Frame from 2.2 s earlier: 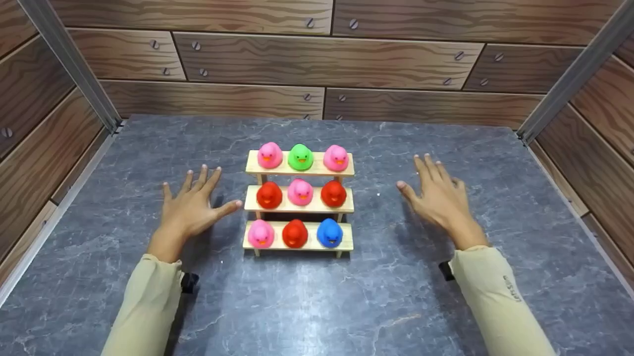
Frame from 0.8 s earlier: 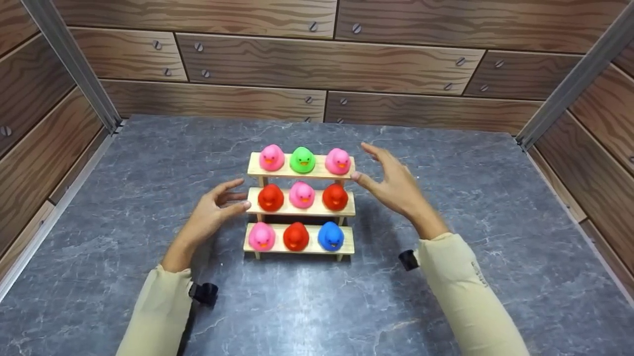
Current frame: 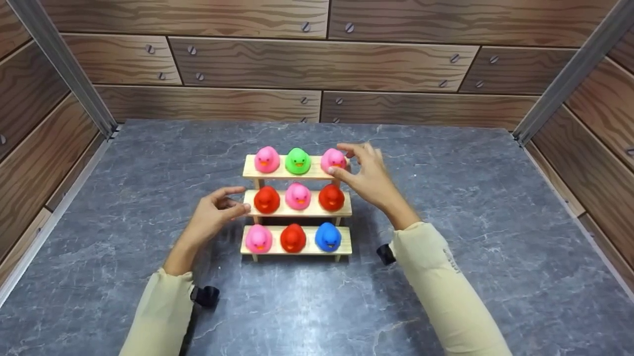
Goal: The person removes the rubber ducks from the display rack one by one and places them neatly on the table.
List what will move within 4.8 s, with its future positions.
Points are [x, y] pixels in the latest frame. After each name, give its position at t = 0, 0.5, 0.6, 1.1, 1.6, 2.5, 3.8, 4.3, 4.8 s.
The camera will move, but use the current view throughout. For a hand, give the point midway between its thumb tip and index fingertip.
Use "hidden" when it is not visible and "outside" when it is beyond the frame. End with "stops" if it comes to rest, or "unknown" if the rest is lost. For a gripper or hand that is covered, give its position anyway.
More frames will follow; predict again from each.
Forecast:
pink rubber duck: [334, 161] [334, 161] [334, 161] [335, 161] [346, 159] [381, 170] [375, 191] [370, 194] [369, 196]
right hand: [342, 164] [339, 165] [340, 166] [344, 167] [357, 164] [390, 176] [384, 197] [380, 200] [379, 202]

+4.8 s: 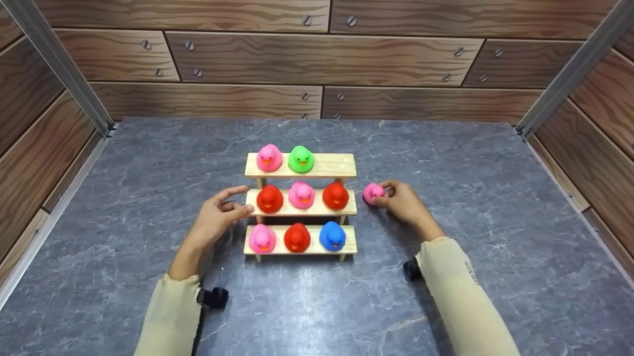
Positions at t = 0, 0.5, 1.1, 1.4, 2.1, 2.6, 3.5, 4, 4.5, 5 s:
right hand: [382, 199] [382, 198] [386, 194] [386, 190] [375, 174] [358, 165] [327, 157] [320, 161] [316, 161] [311, 161]

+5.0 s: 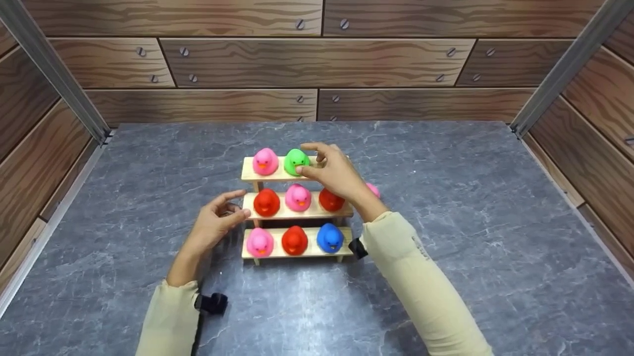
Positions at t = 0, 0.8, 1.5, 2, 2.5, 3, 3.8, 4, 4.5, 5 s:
green rubber duck: [296, 162] [301, 160] [324, 152] [346, 151] [369, 152] [388, 158] [393, 180] [394, 183] [395, 191] [394, 196]
right hand: [307, 163] [310, 166] [335, 158] [357, 157] [380, 160] [398, 165] [403, 186] [404, 189] [406, 197] [405, 201]

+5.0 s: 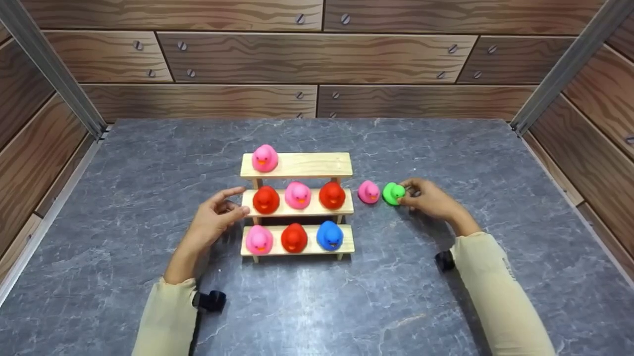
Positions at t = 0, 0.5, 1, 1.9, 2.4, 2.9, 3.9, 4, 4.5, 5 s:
right hand: [404, 199] [404, 198] [407, 192] [408, 181] [397, 172] [376, 163] [310, 151] [307, 151] [293, 149] [285, 156]

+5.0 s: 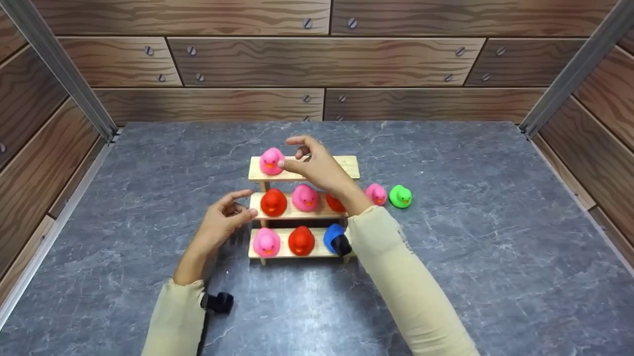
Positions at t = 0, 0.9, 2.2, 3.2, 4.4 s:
pink rubber duck: [271, 161] [272, 161] [288, 163] [340, 156] [408, 163]
right hand: [293, 160] [280, 163] [297, 166] [350, 164] [416, 170]

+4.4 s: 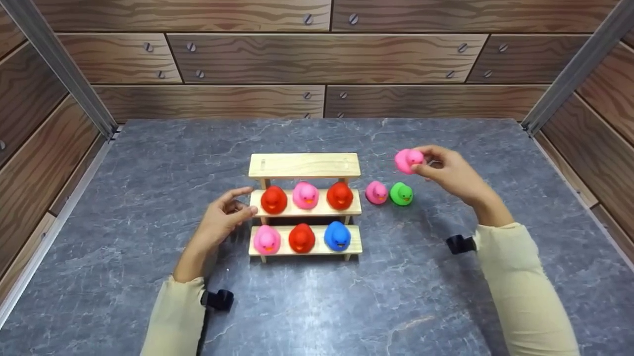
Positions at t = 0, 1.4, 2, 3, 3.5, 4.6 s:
pink rubber duck: [409, 160] [430, 183] [425, 193] stops
right hand: [417, 167] [439, 188] [433, 198] [438, 196] [440, 192] [402, 195]

